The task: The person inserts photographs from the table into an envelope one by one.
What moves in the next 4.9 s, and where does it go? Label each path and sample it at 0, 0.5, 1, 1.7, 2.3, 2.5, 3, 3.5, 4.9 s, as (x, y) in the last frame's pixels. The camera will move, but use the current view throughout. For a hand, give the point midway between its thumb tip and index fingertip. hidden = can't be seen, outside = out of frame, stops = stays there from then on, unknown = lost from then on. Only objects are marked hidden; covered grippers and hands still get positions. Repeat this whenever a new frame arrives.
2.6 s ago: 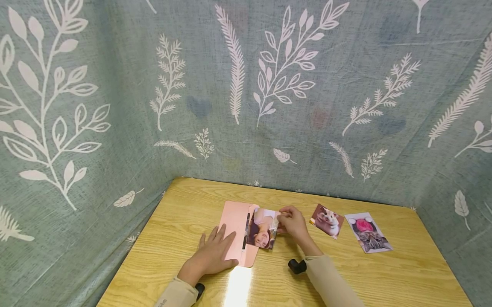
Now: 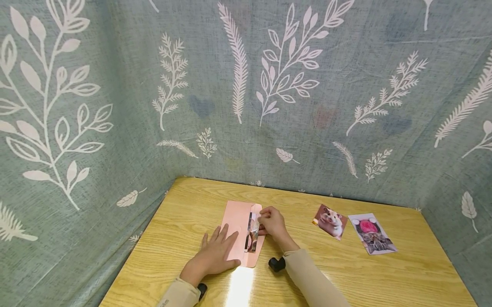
right hand: (253, 217) (251, 217) (255, 218) (254, 226) (252, 226) (251, 226) (248, 225) (246, 225) (278, 219)

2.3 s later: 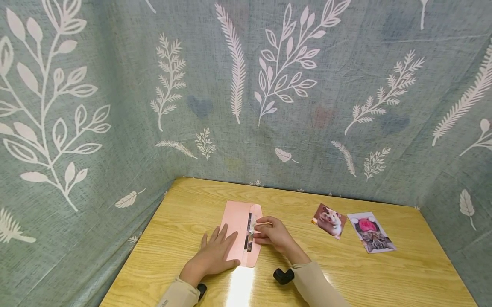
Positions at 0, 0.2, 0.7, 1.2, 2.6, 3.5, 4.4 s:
right hand: (251, 225) (250, 226) (247, 225) (245, 224) (277, 219) (331, 218) (339, 222)

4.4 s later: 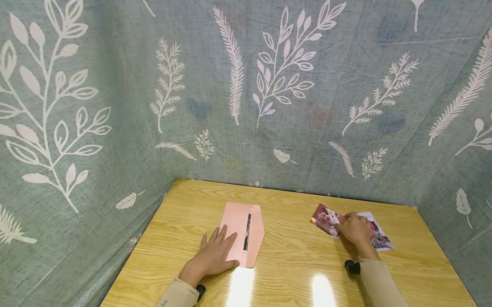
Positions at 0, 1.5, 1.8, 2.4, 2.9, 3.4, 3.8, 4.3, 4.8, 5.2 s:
photo of a white hamster: (327, 220) (310, 223) (299, 223) (280, 225) (271, 226) (265, 228) (260, 230) (257, 231) stops
right hand: (337, 222) (323, 216) (312, 215) (290, 215) (280, 215) (273, 217) (267, 218) (261, 219) (258, 220) (255, 221)

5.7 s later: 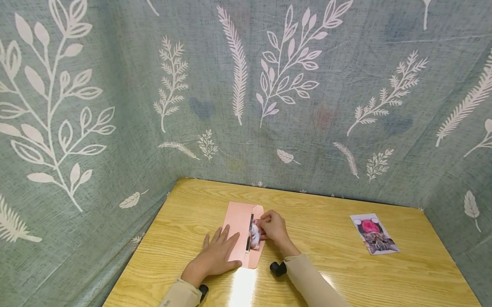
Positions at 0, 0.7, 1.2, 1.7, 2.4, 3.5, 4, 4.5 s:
right hand: (254, 223) (254, 223) (257, 227) (256, 228) (252, 226) (248, 226) (255, 225) (282, 221)

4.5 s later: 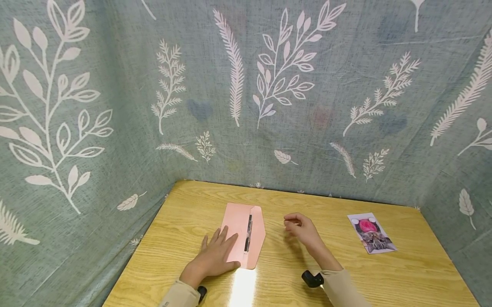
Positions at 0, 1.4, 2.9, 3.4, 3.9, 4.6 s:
photo of a cat with a pink hat: (371, 233) (371, 233) (369, 235) (363, 237) (353, 233) (328, 229)
right hand: (280, 221) (363, 212) (366, 220) (371, 223) (364, 220) (339, 215)

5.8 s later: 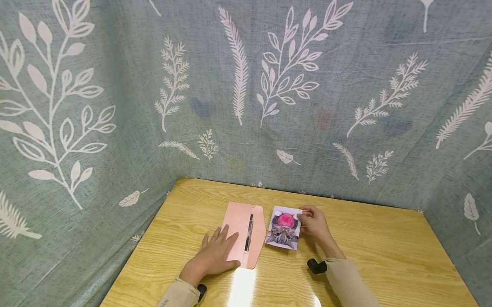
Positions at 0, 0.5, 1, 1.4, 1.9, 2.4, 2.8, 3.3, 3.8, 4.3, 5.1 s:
photo of a cat with a pink hat: (284, 228) (274, 227) (267, 229) (263, 230) (260, 232) (257, 233) (255, 234) stops
right hand: (294, 212) (283, 211) (275, 213) (271, 215) (265, 216) (260, 217) (257, 217) (254, 218) (254, 218) (258, 226) (258, 235)

